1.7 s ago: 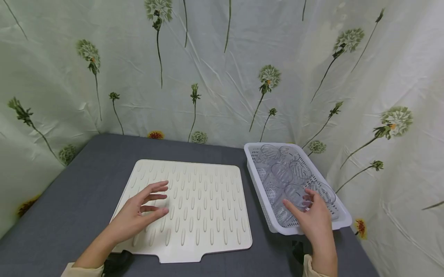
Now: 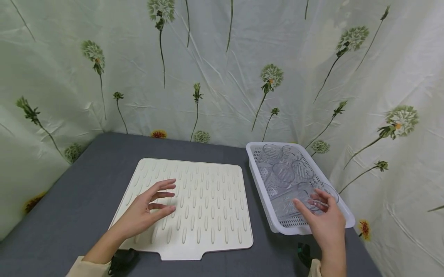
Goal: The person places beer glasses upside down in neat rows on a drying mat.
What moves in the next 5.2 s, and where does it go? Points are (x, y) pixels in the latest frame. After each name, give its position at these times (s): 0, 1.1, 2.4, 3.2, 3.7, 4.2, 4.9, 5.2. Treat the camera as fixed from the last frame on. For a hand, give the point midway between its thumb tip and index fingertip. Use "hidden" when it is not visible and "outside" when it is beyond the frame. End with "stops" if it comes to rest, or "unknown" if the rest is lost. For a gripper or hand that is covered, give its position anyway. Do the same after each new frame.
clear glass beer mug: (293, 201) (297, 197) (300, 193) (295, 189) (288, 187) (278, 187) (266, 190) (258, 191)
left hand: (173, 195) (177, 192) (184, 188) (186, 184) (192, 186) (195, 190) (200, 194) (201, 196)
right hand: (306, 196) (314, 193) (320, 193) (317, 192) (310, 191) (300, 191) (287, 192) (280, 193)

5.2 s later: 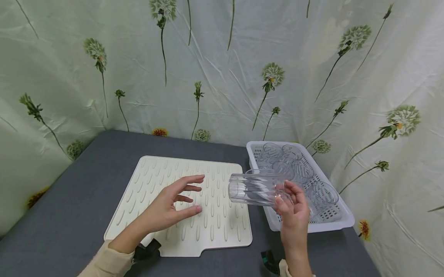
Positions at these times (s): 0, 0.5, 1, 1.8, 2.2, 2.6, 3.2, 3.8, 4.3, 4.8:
clear glass beer mug: (258, 189) (248, 192) (239, 195) (230, 197) (228, 197) (227, 198) (225, 200) (222, 201) (217, 198) (212, 193)
left hand: (201, 194) (205, 197) (207, 199) (207, 201) (207, 203) (207, 204) (206, 208) (206, 209) (200, 204) (194, 198)
right hand: (279, 192) (269, 193) (261, 193) (249, 194) (246, 194) (245, 193) (244, 193) (241, 192) (236, 195) (230, 198)

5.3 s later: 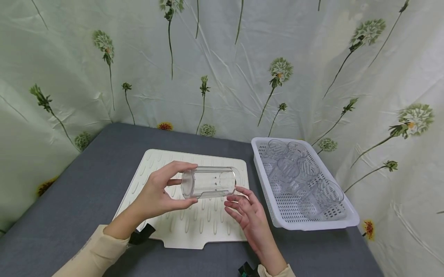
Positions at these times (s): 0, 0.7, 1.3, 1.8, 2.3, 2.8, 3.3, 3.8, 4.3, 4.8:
clear glass beer mug: (209, 182) (200, 173) (191, 165) (184, 162) (179, 159) (174, 158) (168, 155) (163, 155) (158, 154) (153, 153)
left hand: (194, 185) (187, 174) (179, 164) (174, 160) (170, 157) (167, 154) (162, 151) (158, 149) (154, 145) (151, 143)
right hand: (235, 195) (233, 197) (232, 198) (232, 198) (231, 199) (235, 199) (240, 198) (249, 195) (259, 195) (269, 194)

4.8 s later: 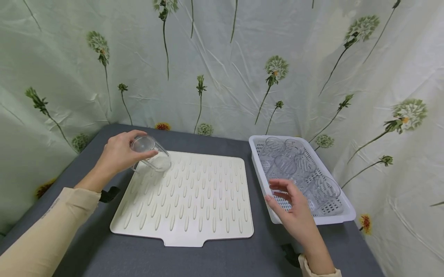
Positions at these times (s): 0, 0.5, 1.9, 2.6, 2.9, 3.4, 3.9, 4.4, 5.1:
right hand: (267, 191) (285, 190) (327, 185) (328, 185) (328, 185) (327, 185) stops

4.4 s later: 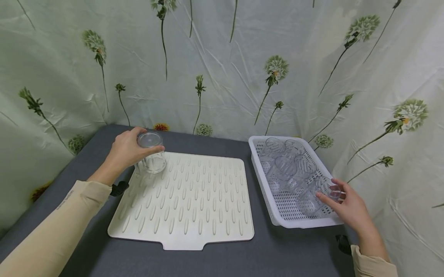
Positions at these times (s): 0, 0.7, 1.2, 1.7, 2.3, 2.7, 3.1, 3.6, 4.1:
clear glass beer mug: (318, 195) (318, 196) (321, 195) (323, 192) (325, 190) (328, 189) (329, 189) (326, 185) (320, 182)
left hand: (151, 140) (147, 139) (140, 135) (138, 136) (143, 142) (149, 150) (156, 157) (166, 161) (174, 165)
right hand: (326, 187) (326, 189) (333, 188) (337, 187) (341, 187) (346, 188) (350, 187) (346, 184) (342, 182)

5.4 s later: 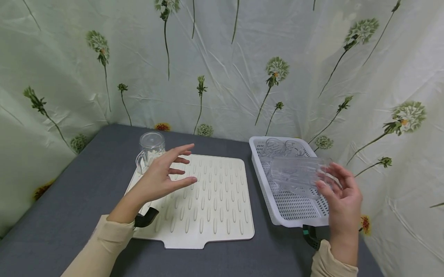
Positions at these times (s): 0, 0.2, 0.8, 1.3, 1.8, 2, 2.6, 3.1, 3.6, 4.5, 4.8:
clear glass beer mug: (300, 172) (295, 170) (282, 169) (272, 168) (262, 170) (258, 170) (248, 173) (242, 174) (236, 177) stops
left hand: (193, 164) (195, 164) (199, 165) (201, 167) (206, 170) (207, 171) (210, 174) (213, 177) (215, 179) (215, 177) (214, 175)
right hand: (323, 172) (319, 171) (303, 169) (291, 169) (281, 170) (277, 171) (265, 173) (260, 175) (257, 176) (253, 174) (252, 173)

